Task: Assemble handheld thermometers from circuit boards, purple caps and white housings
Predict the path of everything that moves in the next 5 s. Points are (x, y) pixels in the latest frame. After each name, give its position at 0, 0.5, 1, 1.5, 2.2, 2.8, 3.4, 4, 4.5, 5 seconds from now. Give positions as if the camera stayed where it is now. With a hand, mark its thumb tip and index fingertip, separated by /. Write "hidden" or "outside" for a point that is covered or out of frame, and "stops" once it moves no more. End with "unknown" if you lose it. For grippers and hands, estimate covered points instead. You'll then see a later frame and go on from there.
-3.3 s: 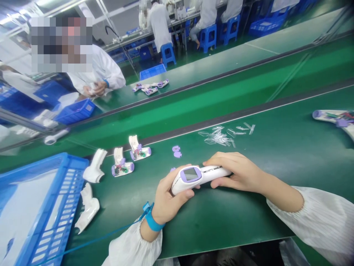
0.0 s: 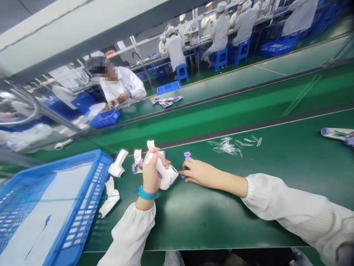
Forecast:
white and purple thermometer: (164, 171) (179, 164) (164, 163) (165, 161) (177, 172) (172, 178) (184, 162) (189, 166) (197, 162) (200, 165)
purple oval cap: (183, 176) (181, 191) (181, 191) (186, 195) (175, 167) (171, 175) (198, 153) (207, 165) (216, 177) (222, 184)
left hand: (156, 152)/(157, 153) (175, 157)/(172, 148) (162, 152)/(158, 150) (169, 155)/(164, 154) (194, 178)/(190, 167) (196, 185)/(193, 181) (192, 173)/(189, 162) (188, 172)/(189, 168) (183, 172)/(190, 165) (183, 173)/(187, 166)
right hand: (185, 178)/(182, 175) (201, 180)/(197, 178) (190, 181)/(187, 184) (191, 201)/(188, 199) (186, 169)/(180, 163) (186, 179)/(181, 179) (199, 160)/(194, 156) (190, 168)/(190, 169) (194, 172)/(199, 180) (191, 174)/(194, 181)

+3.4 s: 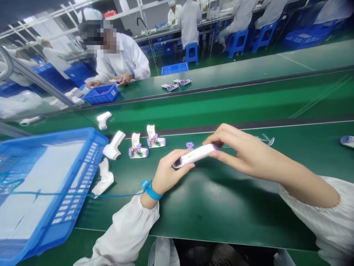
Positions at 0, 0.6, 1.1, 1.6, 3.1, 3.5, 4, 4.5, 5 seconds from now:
white and purple thermometer: (194, 156) (198, 160) (212, 159) (216, 163) (197, 102) stops
purple oval cap: (215, 147) (224, 164) (233, 179) (240, 189) (197, 117) stops
thermometer half with circuit board: (155, 139) (155, 139) (155, 139) (155, 139) (155, 139) (159, 147) (187, 162) (183, 163) (188, 163)
left hand: (196, 166)/(193, 154) (190, 163)/(191, 160) (185, 163)/(194, 157) (185, 165)/(191, 158) (157, 159)/(162, 168) (149, 148)/(164, 148) (183, 165)/(190, 158) (183, 166)/(189, 160) (183, 167)/(190, 161)
right hand: (208, 154)/(202, 148) (193, 160)/(192, 161) (200, 166)/(202, 174) (195, 168)/(197, 175) unknown

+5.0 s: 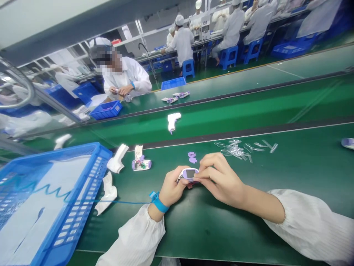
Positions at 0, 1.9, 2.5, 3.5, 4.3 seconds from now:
thermometer half with circuit board: (190, 174) hidden (193, 172) (200, 176) (210, 184)
white housing cover: (117, 160) (116, 156) (191, 175) (205, 182) (210, 190)
right hand: (198, 172)/(197, 177) (130, 148)/(126, 146) (217, 171)/(203, 161) (216, 185)/(209, 171) (214, 193)/(209, 181)

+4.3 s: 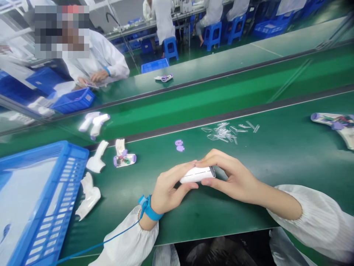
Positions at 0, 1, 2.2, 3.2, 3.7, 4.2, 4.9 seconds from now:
thermometer half with circuit board: (198, 171) (206, 169) (180, 170) (175, 174) (176, 183) (173, 160) (180, 159)
white housing cover: (198, 177) (210, 173) (182, 174) (175, 180) (175, 187) (175, 164) (183, 160)
purple oval cap: (180, 149) (180, 149) (191, 150) (177, 174) (185, 181) (201, 147) (211, 161)
left hand: (197, 184)/(197, 164) (206, 187)/(198, 161) (191, 171)/(188, 162) (193, 175)/(188, 163) (191, 180)/(189, 180) (182, 166)/(179, 156) (182, 164)/(182, 157)
right hand: (202, 179)/(196, 168) (214, 168)/(208, 147) (195, 153)/(196, 151) (185, 173)/(174, 173) (178, 183)/(181, 183) (191, 157)/(191, 152) (186, 160)/(187, 162)

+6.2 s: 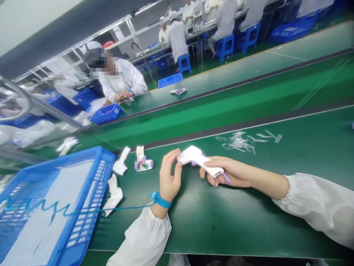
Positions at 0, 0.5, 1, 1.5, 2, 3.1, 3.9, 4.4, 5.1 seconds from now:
thermometer half with circuit board: (199, 161) (196, 102) (137, 131) stops
white housing cover: (199, 158) (198, 101) (137, 130) stops
purple oval cap: (227, 180) (177, 158) (135, 140) stops
thermometer half with circuit board: (143, 162) (143, 162) (145, 160) (182, 155) (182, 164) (208, 177) (200, 185) (200, 167) (200, 171)
white housing cover: (121, 163) (121, 163) (121, 163) (121, 163) (121, 163) (121, 163) (129, 163) (182, 142) (206, 177)
left hand: (179, 163)/(181, 153) (200, 169)/(205, 171) (204, 181)/(206, 183) (172, 152)/(183, 149) (182, 164)/(187, 159) (199, 168)/(204, 170) (210, 186)/(209, 180) (190, 156)/(199, 157) (204, 181)/(200, 167)
right hand: (202, 161)/(200, 170) (196, 110)/(203, 102) (151, 166)/(154, 159) (183, 169)/(188, 161) (188, 159)/(188, 160) (224, 130)/(227, 134) (137, 154)/(135, 155) (198, 145)/(191, 138) (215, 179)/(208, 167)

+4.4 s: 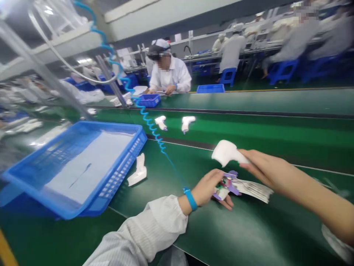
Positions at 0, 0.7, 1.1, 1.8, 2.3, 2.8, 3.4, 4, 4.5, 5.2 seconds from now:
thermometer half with circuit board: (235, 186) (240, 191) (252, 209) (262, 209) (264, 205) (267, 205) (264, 210) (237, 194) stops
white housing cover: (228, 154) (246, 199) (250, 215) (258, 216) (260, 212) (263, 210) (265, 216) (237, 200) stops
purple oval cap: (236, 177) (236, 177) (236, 177) (236, 177) (236, 177) (236, 177) (236, 177) (235, 178) (240, 182) (246, 181)
left hand: (225, 171)/(230, 176) (239, 203)/(232, 186) (253, 228)/(247, 205) (254, 241)/(256, 207) (251, 230)/(258, 205) (248, 220)/(257, 202) (245, 225)/(243, 203) (234, 200)/(235, 191) (233, 199)/(231, 192) (237, 204)/(233, 195)
right hand: (241, 163)/(232, 153) (250, 207)/(242, 190) (250, 224)/(243, 195) (259, 228)/(257, 210) (257, 224)/(256, 203) (258, 218)/(257, 202) (279, 215)/(259, 196) (234, 180)/(231, 177) (248, 187)/(238, 183) (249, 184)/(237, 173)

